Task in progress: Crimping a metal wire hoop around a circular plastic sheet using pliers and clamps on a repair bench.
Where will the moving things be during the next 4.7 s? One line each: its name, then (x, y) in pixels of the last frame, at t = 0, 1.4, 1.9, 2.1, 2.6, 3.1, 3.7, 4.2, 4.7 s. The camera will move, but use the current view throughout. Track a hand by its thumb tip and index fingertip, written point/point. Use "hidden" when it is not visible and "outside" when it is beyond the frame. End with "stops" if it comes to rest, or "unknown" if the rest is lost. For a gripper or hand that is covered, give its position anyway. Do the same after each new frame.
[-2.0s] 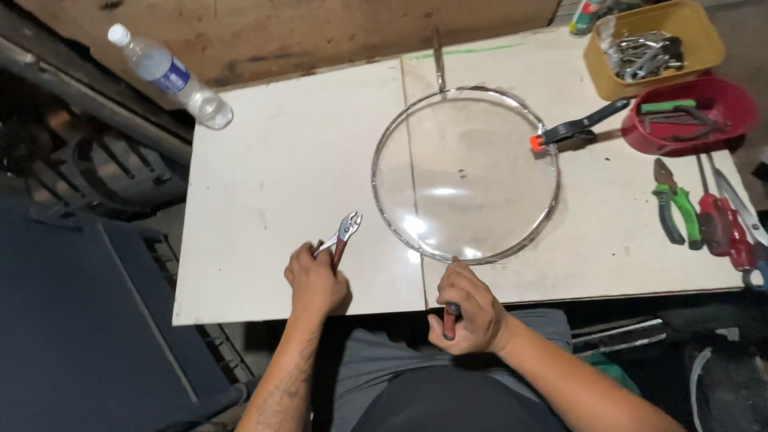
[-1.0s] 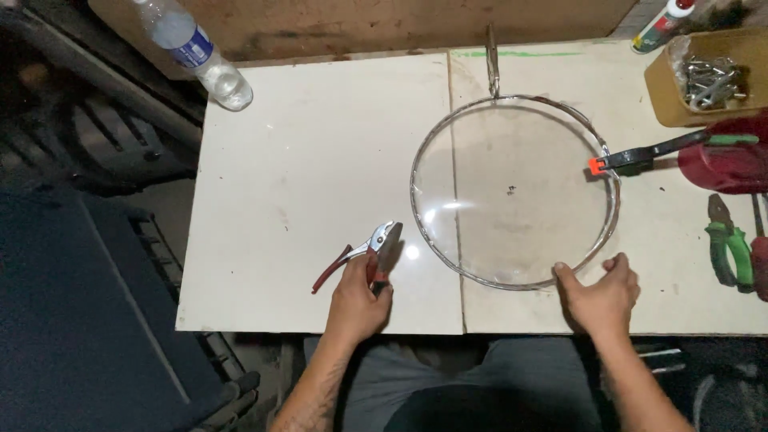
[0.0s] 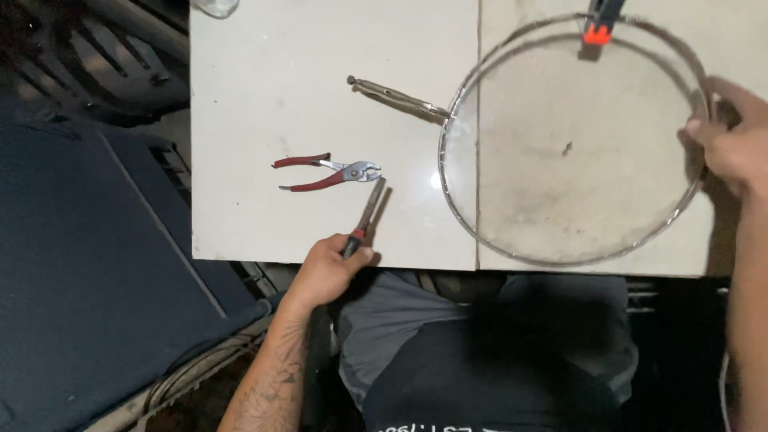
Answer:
metal wire hoop with clear plastic sheet and clamps: (576, 139) (561, 133) (562, 135) (563, 133) (558, 131) (560, 132) (569, 133) (564, 137) (534, 137)
red and black long-nose pliers: (360, 230) (402, 212) (403, 210) (404, 208) (400, 201) (395, 191) (371, 215) (342, 203) (323, 216)
left hand: (371, 249)/(365, 259) (377, 236)/(403, 231) (390, 232)/(404, 226) (385, 228)/(399, 225) (376, 228)/(380, 229) (374, 216)/(392, 218) (364, 244)/(373, 230) (346, 231)/(345, 211) (333, 241)/(328, 222)
right hand: (690, 122)/(700, 87) (673, 110)/(689, 84) (674, 111)/(692, 85) (674, 110)/(680, 96) (676, 107)/(687, 84) (679, 109)/(689, 93) (713, 160)/(739, 150) (655, 227)/(662, 208) (594, 247)/(617, 223)

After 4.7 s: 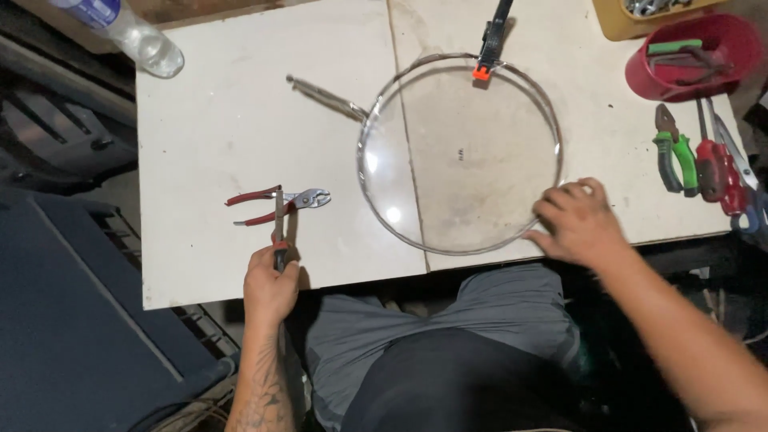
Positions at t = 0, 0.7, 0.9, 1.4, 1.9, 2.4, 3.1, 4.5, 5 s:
metal wire hoop with clear plastic sheet and clamps: (461, 154) (429, 132) (416, 130) (416, 129) (425, 144) (431, 132) (439, 128) (448, 127) (447, 127)
red and black long-nose pliers: (280, 242) (289, 246) (297, 247) (355, 252) (354, 230) (359, 217) (368, 229) (414, 274) (407, 264)
left hand: (291, 264)/(286, 248) (307, 266)/(296, 252) (322, 266)/(314, 251) (371, 283)/(369, 251) (370, 257)/(370, 230) (372, 243)/(373, 214) (380, 259)/(383, 230) (417, 307)/(424, 296) (413, 270)/(418, 272)
right hand: (525, 237)/(538, 214) (404, 235)/(429, 226) (394, 223)/(407, 205) (516, 141)/(511, 143) (501, 212)/(500, 190) (455, 248)/(468, 210) (432, 235)/(452, 216) (437, 214)/(451, 216) (434, 215)/(446, 217)

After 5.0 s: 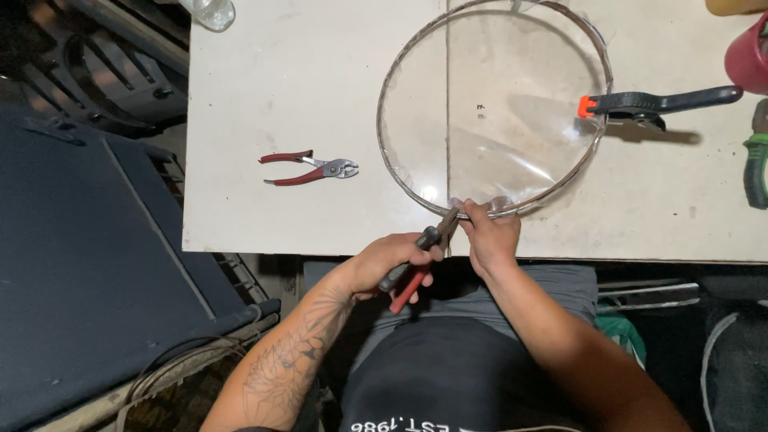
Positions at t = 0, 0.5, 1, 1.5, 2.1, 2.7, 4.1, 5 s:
metal wire hoop with clear plastic sheet and clamps: (494, 108) (483, 113) (484, 108) (486, 102) (476, 82) (476, 80) (483, 75) (488, 74)
red-handled slip-joint pliers: (312, 168) (312, 168) (312, 168) (320, 175) (356, 230) (359, 213) (373, 211) (378, 212)
red and black long-nose pliers: (426, 248) (427, 248) (433, 244) (433, 237) (417, 224) (420, 224) (417, 219) (420, 214)
left hand: (431, 256)/(436, 258) (436, 249)/(429, 266) (361, 206)/(357, 190) (309, 198)/(305, 162) (344, 261)/(368, 245) (346, 243)/(365, 232) (356, 240)/(380, 232) (365, 236)/(359, 240)
right hand: (464, 201)/(477, 205) (402, 327)/(425, 281) (393, 291)/(403, 278) (389, 295)/(401, 279) (379, 263)/(395, 270) (380, 267)/(397, 273) (379, 261)/(391, 268) (382, 256)/(391, 263)

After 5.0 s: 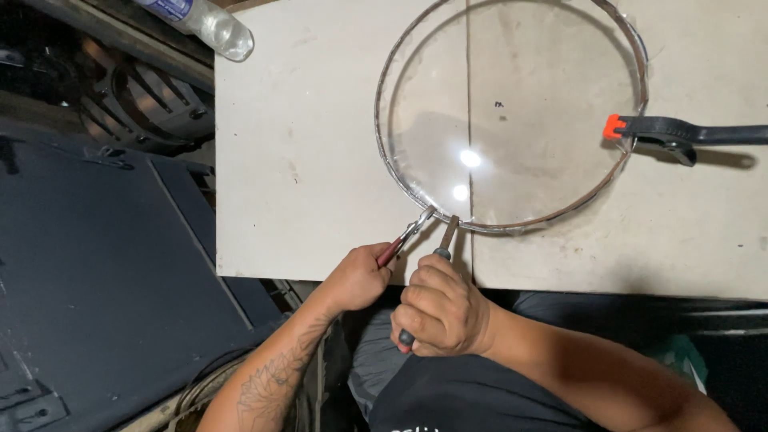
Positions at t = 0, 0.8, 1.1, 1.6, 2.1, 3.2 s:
red-handled slip-joint pliers: (398, 244) (409, 242) (383, 234) (368, 229) stops
red and black long-nose pliers: (437, 264) (436, 258) (441, 260) (443, 267) (446, 275) (452, 275)
left hand: (386, 267)/(380, 273) (396, 270)/(395, 274) (373, 258)/(369, 244) (416, 259)/(424, 274) (445, 289)/(454, 296) (456, 325)/(466, 304)
right hand: (396, 311)/(406, 317) (400, 328)/(399, 305) (399, 320)/(399, 300) (415, 336)/(406, 300) (449, 339)/(444, 305) (494, 218)/(514, 216)

